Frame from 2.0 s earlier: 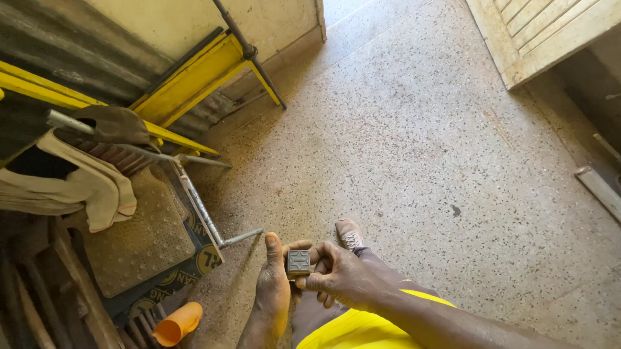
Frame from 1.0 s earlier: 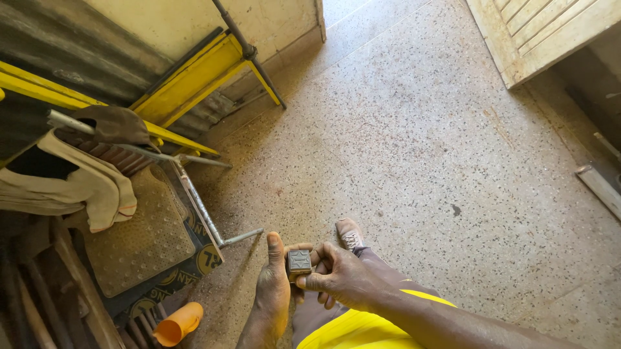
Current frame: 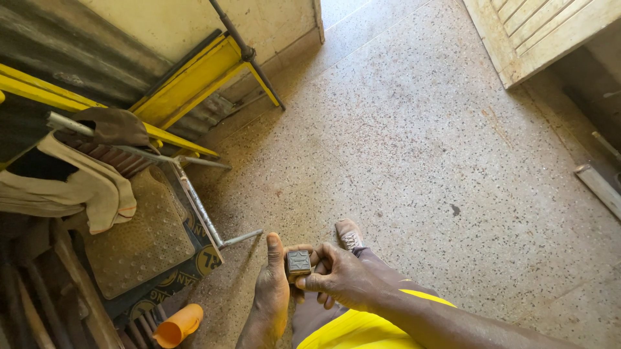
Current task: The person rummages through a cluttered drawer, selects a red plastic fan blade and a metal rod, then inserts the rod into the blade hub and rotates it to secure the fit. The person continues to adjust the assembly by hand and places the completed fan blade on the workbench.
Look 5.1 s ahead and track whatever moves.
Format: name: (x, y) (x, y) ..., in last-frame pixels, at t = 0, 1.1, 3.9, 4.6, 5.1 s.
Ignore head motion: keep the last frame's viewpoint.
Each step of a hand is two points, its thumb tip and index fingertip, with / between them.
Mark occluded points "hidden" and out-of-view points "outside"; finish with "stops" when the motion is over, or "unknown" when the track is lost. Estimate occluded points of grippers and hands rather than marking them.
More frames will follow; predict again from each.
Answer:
small dark square metal block: (298, 263) (299, 263) outside outside outside
left hand: (268, 238)/(309, 254) (269, 238)/(309, 253) outside outside outside
right hand: (300, 281)/(308, 269) (300, 280)/(309, 268) outside outside outside

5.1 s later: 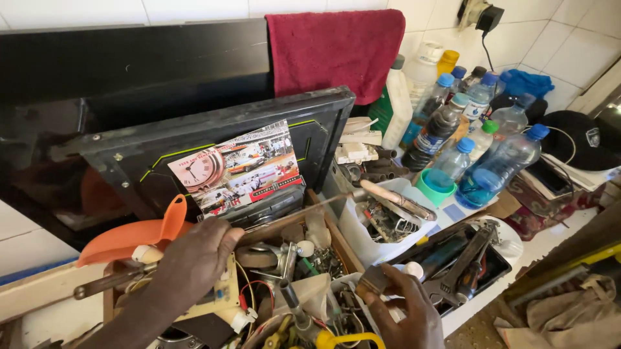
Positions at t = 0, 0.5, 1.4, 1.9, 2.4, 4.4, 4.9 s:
small dark square metal block: (374, 281) (382, 248) (392, 210) (366, 170) (370, 179) stops
hacksaw with orange blade: (228, 242) (233, 239) (234, 233) (235, 222) (218, 233) (225, 248) (225, 248)
flat metal hinge strips: hidden hidden hidden hidden hidden (379, 312) (401, 321)
left hand: (242, 238)/(227, 239) (245, 240)/(229, 244) (242, 231)/(228, 228) (245, 231)/(236, 222) (242, 225)/(229, 228) unknown
right hand: (367, 295)/(386, 265) (376, 257)/(397, 236) (392, 206)/(407, 197) (377, 159)/(384, 160) (340, 262)/(341, 256) (404, 313)/(391, 299) (414, 348)/(400, 319)

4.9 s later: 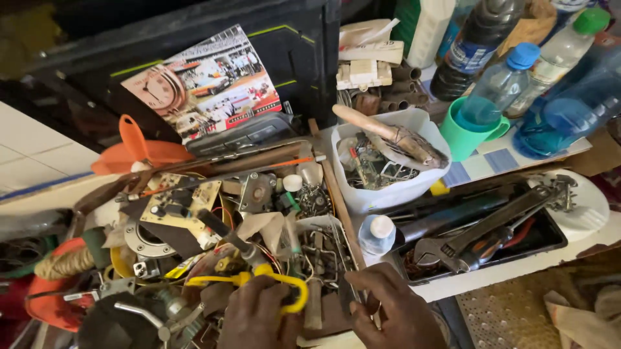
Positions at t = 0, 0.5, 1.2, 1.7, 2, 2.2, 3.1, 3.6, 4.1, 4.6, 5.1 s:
flat metal hinge strips: (347, 276) (333, 277) (311, 290) (311, 290) (311, 290) (311, 290) (311, 290) (344, 278) (369, 298) (371, 301) (368, 296)
small clear plastic bag: (266, 229) (266, 229) (273, 223) (279, 198) (281, 207) (281, 211) (312, 191) stops
tool with large yellow heart-shaped handle: (279, 287) (248, 288) hidden hidden hidden hidden (236, 284) (238, 281) (241, 309) stops
left hand: (295, 314)/(284, 284) (261, 320)/(266, 291) (254, 322)/(260, 283) (258, 313)/(263, 286) (265, 313)/(267, 287) (261, 311)/(262, 288) (260, 324)/(263, 285) (278, 315)/(278, 298) (305, 325)/(303, 296) (344, 329)/(343, 304) (320, 312)/(319, 296)
right hand: (351, 307)/(348, 274) (344, 292)/(344, 278) (290, 227)/(297, 202) (299, 184)/(305, 173) (299, 204)/(295, 199) (289, 196)/(292, 193) (288, 261)/(305, 235) (356, 293)/(350, 269) (381, 314)/(374, 302) (365, 311)/(362, 299) (364, 311)/(366, 295)

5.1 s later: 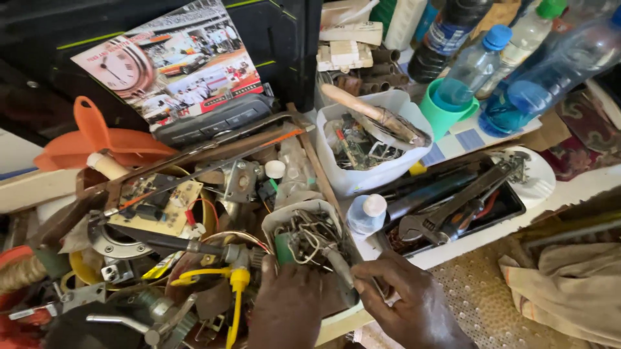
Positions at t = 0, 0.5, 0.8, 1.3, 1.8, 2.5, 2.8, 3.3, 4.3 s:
flat metal hinge strips: (367, 269) (369, 268) (366, 267) (366, 265) (341, 251) (351, 260) stops
tool with large yellow heart-shaped handle: (237, 299) (237, 299) (237, 299) (237, 299) (237, 299) (239, 270) (298, 234) (173, 328) (31, 338)
tool with small yellow heart-shaped handle: (200, 275) (200, 275) (200, 275) (200, 275) (200, 275) (200, 275) (200, 275) (200, 275) (269, 218)
chrome three-armed valve handle: (152, 332) (152, 332) (152, 332) (152, 332) (152, 332) (143, 315) (163, 315) (119, 330) (166, 330)
left hand: (314, 295)/(312, 280) (297, 297)/(305, 264) (288, 285)/(300, 254) (312, 314)/(323, 274) (314, 348)/(315, 337) (178, 323)/(169, 296) (154, 331)/(154, 303) outside/(166, 292) outside/(84, 330)
right hand: (360, 286)/(362, 271) (361, 286)/(361, 270) (361, 287)/(362, 269) (360, 286)/(361, 270) (305, 258)/(310, 228) (226, 286)/(218, 255) (263, 266)/(267, 239) (171, 343)/(170, 314) (274, 217)/(268, 209)

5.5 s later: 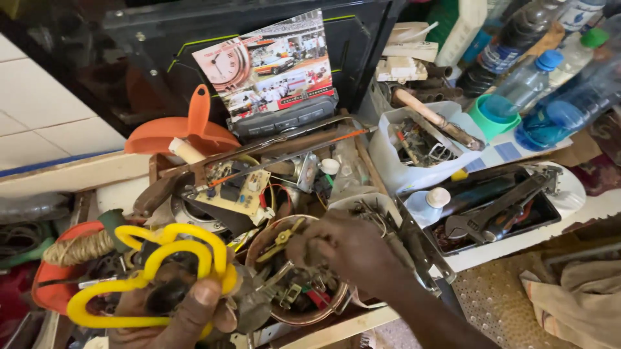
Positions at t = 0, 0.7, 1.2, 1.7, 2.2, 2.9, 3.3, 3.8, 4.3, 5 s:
tool with large yellow heart-shaped handle: (146, 286) (159, 281) (151, 291) (153, 290) (158, 292) (153, 292) (144, 301) (160, 296) (158, 309) (154, 312)
tool with small yellow heart-shaped handle: (180, 247) (193, 242) (184, 246) (185, 246) (186, 247) (187, 249) (176, 255) (190, 248) (184, 258) (183, 260)
chrome three-armed valve handle: (250, 296) (259, 297) (254, 298) (247, 302) (246, 305) (248, 304) (248, 302) (248, 300) (245, 308) (249, 306)
yellow-green latch mechanism: (306, 266) (306, 266) (306, 266) (306, 266) (306, 266) (301, 250) (300, 258) (331, 246) (340, 243) (336, 244)
left hand: (209, 285)/(198, 250) (218, 284)/(214, 269) (212, 289)/(205, 260) (212, 291)/(208, 269) (210, 294)/(204, 269) (213, 294)/(210, 265) (202, 302)/(202, 283) (211, 293)/(208, 276) (202, 305)/(201, 291) (207, 305)/(199, 280)
right hand: (312, 242)/(308, 233) (357, 258)/(356, 242) (335, 305)/(332, 297) (369, 231)/(361, 228) (373, 240)/(369, 231) (298, 293)/(276, 278) (312, 258)/(309, 242) (363, 231)/(355, 207) (390, 244)/(383, 221) (310, 283)/(309, 269)

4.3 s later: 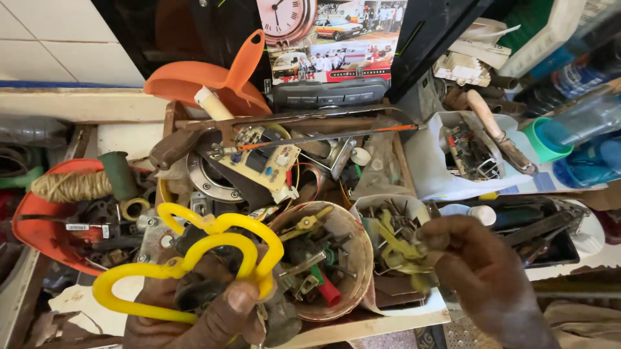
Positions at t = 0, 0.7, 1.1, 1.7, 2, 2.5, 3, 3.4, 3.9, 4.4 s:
yellow-green latch mechanism: (400, 248) (407, 252) (414, 256) (414, 256) (414, 256) (414, 256) (414, 256) (414, 256) (414, 256) hidden
green and black latch mechanism: (320, 267) (320, 267) (327, 257) (340, 236) (359, 223) (356, 233) (355, 228) stops
small brass and metal latch: (306, 287) (306, 287) (306, 287) (306, 287) (306, 287) (306, 287) (306, 287) (306, 287) (321, 292) (338, 244)
left hand: (241, 289)/(236, 271) (247, 290)/(237, 259) (246, 295)/(236, 265) (246, 300)/(237, 272) (245, 295)/(235, 266) (248, 295)/(233, 264) (253, 295)/(240, 258) (251, 296)/(240, 263) (257, 290)/(246, 264) (240, 294)/(230, 266)
right hand: (439, 256)/(433, 229) (344, 280)/(345, 265) (326, 271)/(331, 279) (360, 234)/(358, 223) (390, 228)/(385, 215) (380, 245)/(379, 232) (327, 298)/(338, 282) (342, 278)/(336, 266) (346, 293)/(336, 272) (367, 241)/(359, 234)

